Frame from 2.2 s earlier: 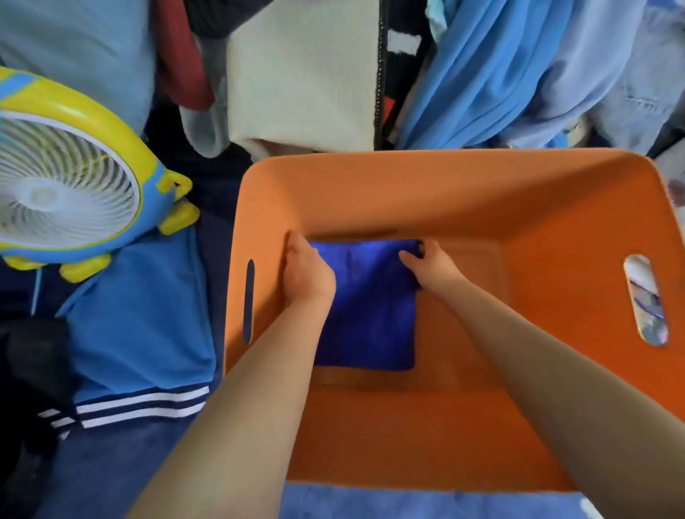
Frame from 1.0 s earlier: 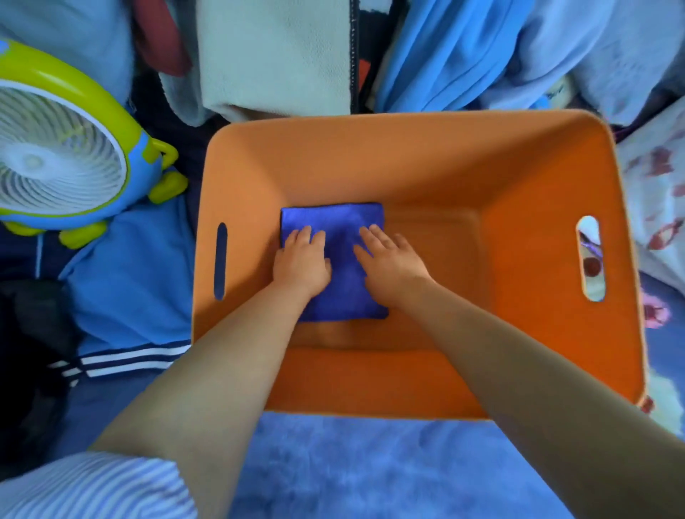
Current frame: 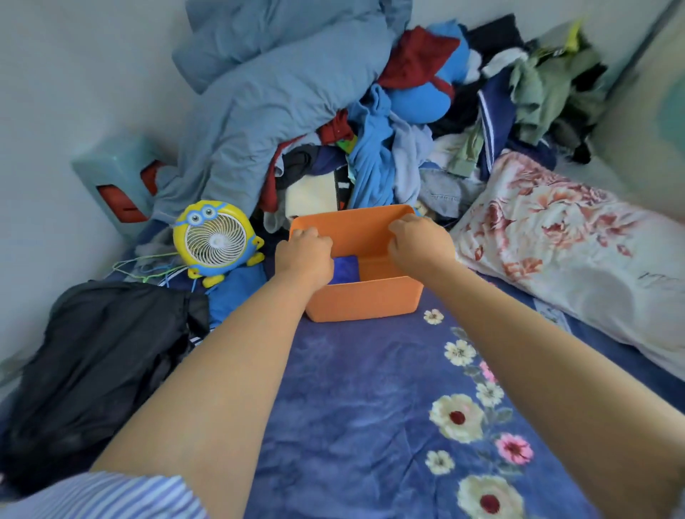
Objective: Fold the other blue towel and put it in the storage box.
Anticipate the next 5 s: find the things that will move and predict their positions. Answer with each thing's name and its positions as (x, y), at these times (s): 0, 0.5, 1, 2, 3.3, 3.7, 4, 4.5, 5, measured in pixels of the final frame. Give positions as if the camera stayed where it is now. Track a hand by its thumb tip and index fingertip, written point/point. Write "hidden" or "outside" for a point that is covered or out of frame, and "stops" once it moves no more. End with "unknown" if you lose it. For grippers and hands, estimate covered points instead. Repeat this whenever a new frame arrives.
left hand: (322, 250)/(321, 244) (443, 355)/(445, 325) unknown
right hand: (399, 236)/(401, 247) (658, 454)/(620, 395) unknown

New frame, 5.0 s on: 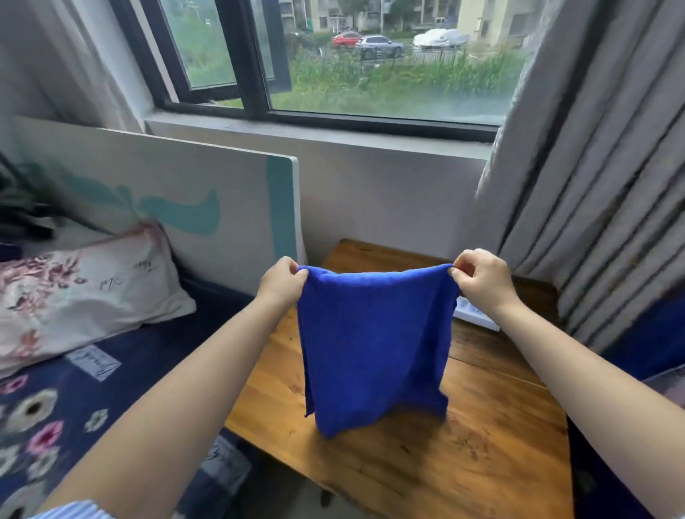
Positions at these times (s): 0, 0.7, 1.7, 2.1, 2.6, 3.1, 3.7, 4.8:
blue towel: (372, 342) (367, 371) (341, 239) (350, 251) (343, 347) (343, 358) (340, 389) (339, 382)
left hand: (300, 266)/(300, 272) (320, 349)/(320, 351) (294, 177)/(291, 179) (290, 238)/(284, 241) (250, 369)/(252, 369) (244, 385)/(246, 389) (262, 396)/(252, 392) (306, 300)/(304, 305)
right hand: (453, 267)/(454, 273) (429, 372)/(427, 367) (435, 181)/(428, 176) (417, 249)/(411, 251) (397, 411)/(394, 413) (390, 433)/(397, 432) (397, 426)/(399, 432) (402, 322)/(401, 324)

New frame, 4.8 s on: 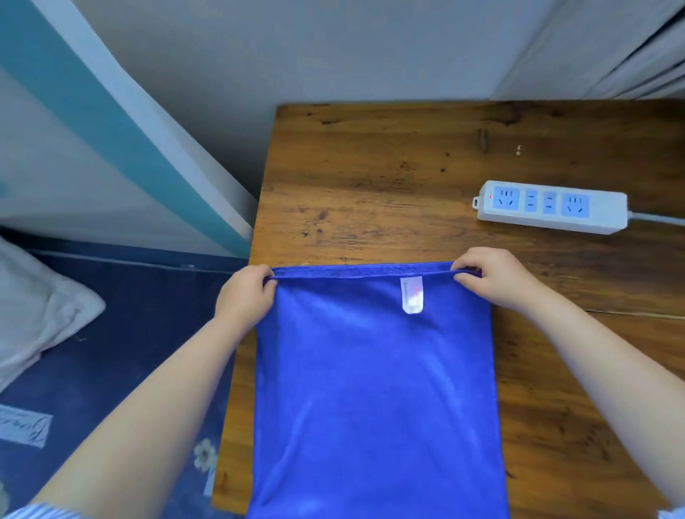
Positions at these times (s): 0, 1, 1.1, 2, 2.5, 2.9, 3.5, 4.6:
blue towel: (377, 391) (370, 387) (371, 386) (365, 438) (374, 437) hidden (344, 475) (364, 403)
left hand: (269, 274)/(269, 280) (274, 268)/(262, 277) (271, 267)/(255, 279) (215, 310)/(219, 306) (80, 230)/(72, 256) unknown
right hand: (455, 271)/(450, 268) (448, 281)/(454, 284) (450, 270)/(454, 274) (491, 300)/(507, 309) outside unknown

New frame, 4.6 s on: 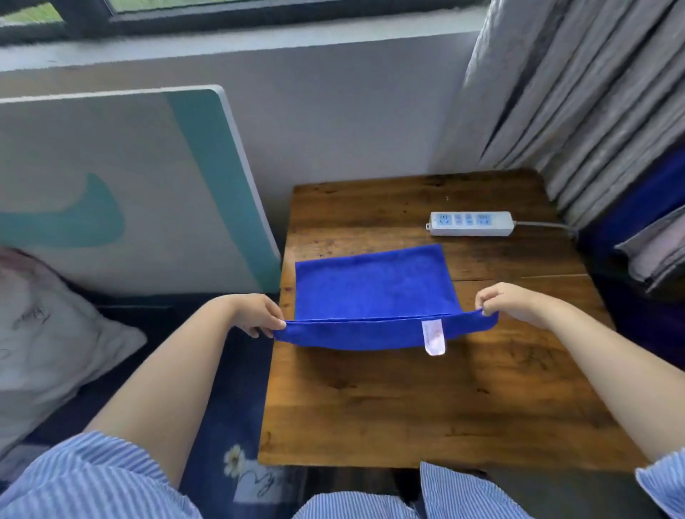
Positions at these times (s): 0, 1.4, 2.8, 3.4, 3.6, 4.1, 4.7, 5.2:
blue towel: (377, 305) (381, 326) (377, 325) (377, 325) (377, 325) (369, 326) (382, 318) (390, 305)
left hand: (282, 326)/(283, 332) (297, 285)/(298, 294) (312, 312)/(295, 293) (338, 348)/(325, 326) (333, 349)/(320, 327) (402, 314)/(399, 294) (408, 316)/(405, 295) (380, 316)/(381, 306)
right hand: (479, 318)/(484, 318) (448, 277)/(443, 281) (415, 304)/(422, 282) (408, 350)/(410, 331) (440, 348)/(447, 327) (443, 318)/(456, 316) (442, 309)/(443, 303) (414, 287)/(412, 281)

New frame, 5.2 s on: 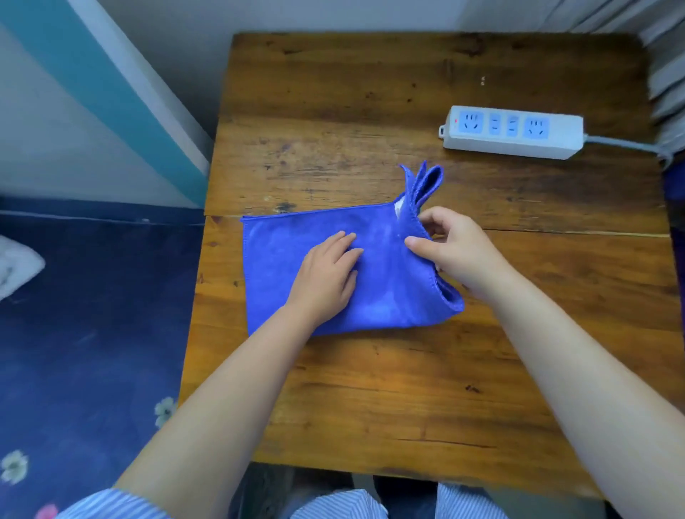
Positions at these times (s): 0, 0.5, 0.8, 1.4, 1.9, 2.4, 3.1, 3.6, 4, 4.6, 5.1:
blue towel: (362, 268) (308, 263) (301, 267) (297, 275) (299, 274) (304, 267) (304, 267) (305, 277) (180, 391) outside hidden
left hand: (349, 273)/(353, 255) (191, 286)/(203, 281) (191, 285)/(205, 280) (251, 231)/(239, 208) (247, 236)/(233, 211) (292, 290)/(284, 251) (277, 374)/(277, 334) (266, 348)/(263, 329) (87, 491)/(96, 460) outside unknown
right hand: (405, 242)/(403, 232) (265, 271)/(264, 268) (245, 275)/(257, 276) (311, 255)/(314, 224) (304, 258)/(311, 221) (318, 305)/(332, 281) (369, 347)/(339, 326) (344, 315)/(323, 305) (225, 359)/(190, 364) outside unknown

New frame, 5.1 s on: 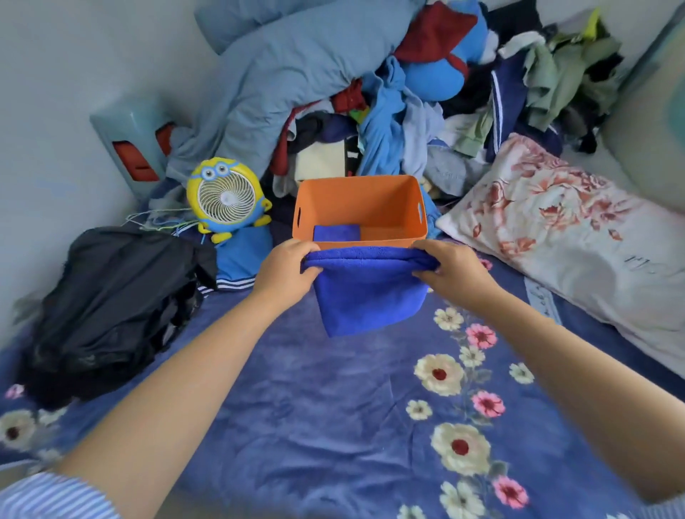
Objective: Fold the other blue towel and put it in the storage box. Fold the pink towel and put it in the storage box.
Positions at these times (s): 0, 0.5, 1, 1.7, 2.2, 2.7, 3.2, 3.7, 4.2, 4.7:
blue towel: (369, 287) (367, 168) (375, 226) (379, 238) (383, 239) (383, 239) (383, 239) (383, 239) (383, 239) hidden
left hand: (315, 264)/(316, 254) (334, 166)/(336, 161) (351, 217)/(349, 217) (363, 226)/(354, 222) (375, 248)/(370, 232) (361, 230)/(362, 228) (360, 189)/(360, 191) (409, 175)/(412, 172) outside unknown
right hand: (420, 270)/(412, 252) (411, 169)/(399, 157) (395, 217)/(396, 218) (393, 221)/(394, 222) (383, 245)/(390, 234) (388, 231)/(392, 227) (413, 196)/(409, 195) (486, 189)/(483, 167) unknown

